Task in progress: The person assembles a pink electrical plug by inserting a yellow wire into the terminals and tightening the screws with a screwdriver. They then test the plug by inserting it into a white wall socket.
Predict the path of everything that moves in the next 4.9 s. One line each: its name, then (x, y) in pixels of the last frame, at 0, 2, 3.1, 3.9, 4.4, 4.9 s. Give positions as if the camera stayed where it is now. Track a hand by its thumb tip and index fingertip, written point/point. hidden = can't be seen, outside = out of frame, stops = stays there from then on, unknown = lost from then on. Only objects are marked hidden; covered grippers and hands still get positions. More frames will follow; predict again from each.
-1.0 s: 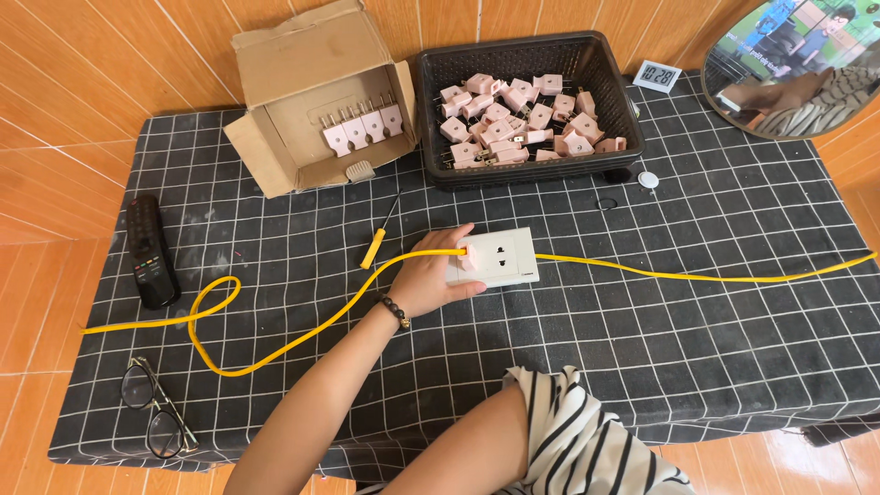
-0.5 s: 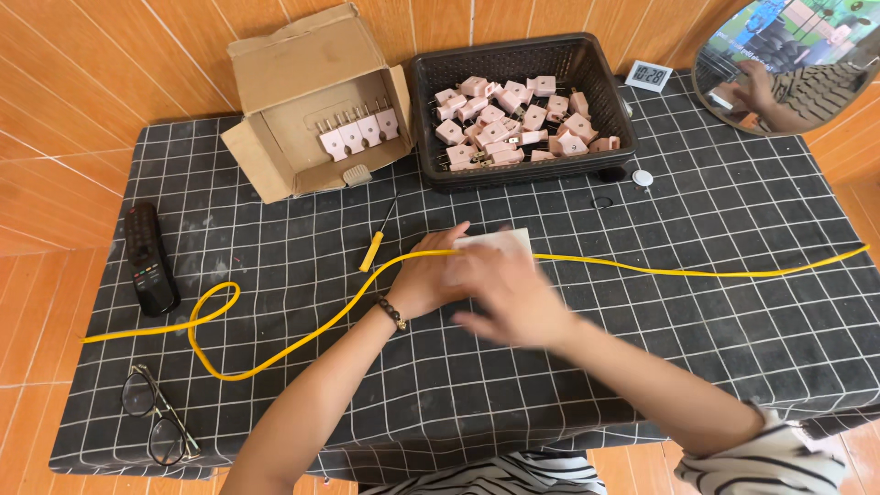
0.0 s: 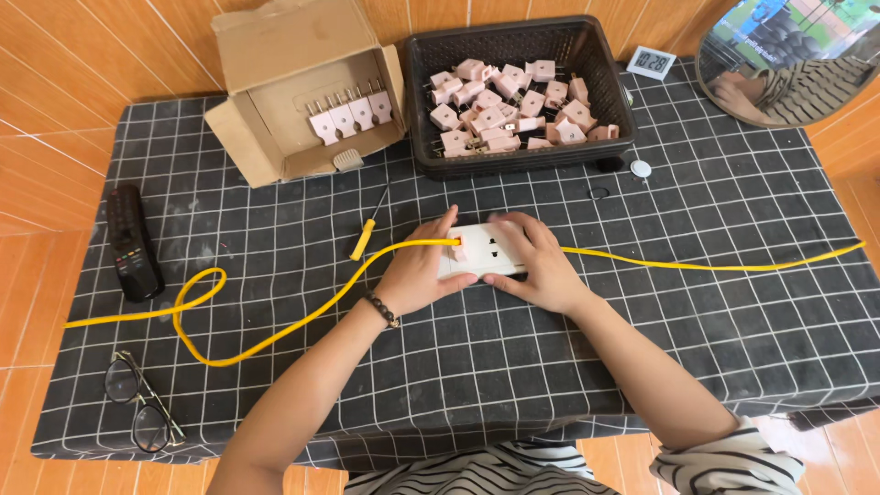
left hand: (474, 281)/(456, 209) (603, 492)/(634, 491) (458, 282)/(455, 226) (454, 281)/(449, 218) (456, 280)/(452, 219) (462, 280)/(460, 222)
right hand: (486, 283)/(496, 218) (493, 287)/(512, 199) (492, 286)/(500, 205) (491, 285)/(507, 195) (494, 285)/(510, 197) (499, 288)/(517, 199)

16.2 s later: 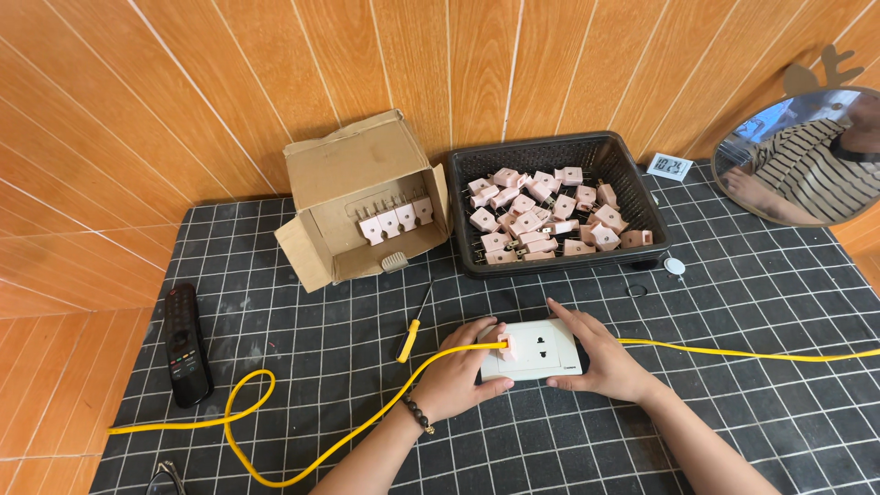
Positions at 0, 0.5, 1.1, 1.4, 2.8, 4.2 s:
pink plug with yellow wire: (506, 348) (506, 348) (506, 348) (506, 348) (541, 348) (546, 350)
left hand: (507, 383)/(504, 328) (508, 381)/(501, 322) (513, 379)/(506, 314) (517, 380)/(511, 322) (535, 364)/(527, 321) (513, 381)/(496, 309)
right hand: (547, 386)/(550, 301) (546, 385)/(550, 301) (548, 386)/(553, 297) (553, 387)/(551, 306) (553, 392)/(547, 325) (560, 380)/(556, 313)

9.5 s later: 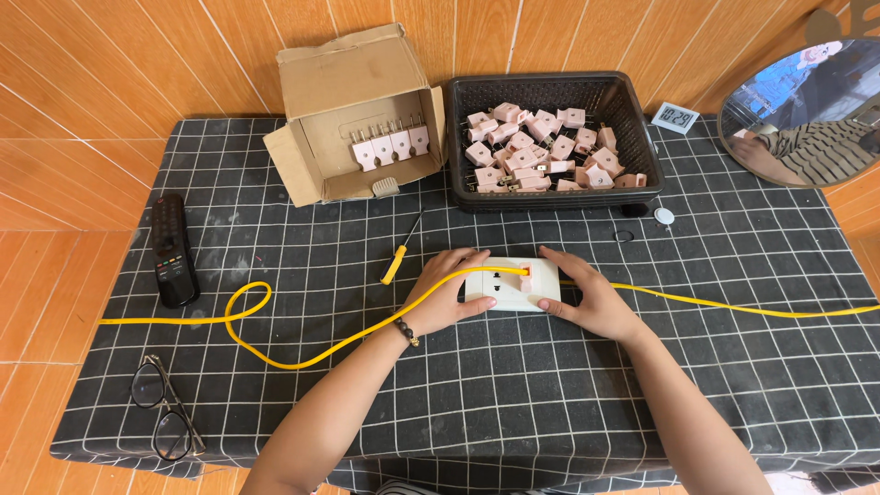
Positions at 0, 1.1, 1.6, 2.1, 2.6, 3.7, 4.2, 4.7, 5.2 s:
right hand: (540, 303)/(542, 248) (535, 209)/(519, 210) (548, 269)/(523, 239) (537, 287)/(520, 247) (538, 272)/(523, 244) stops

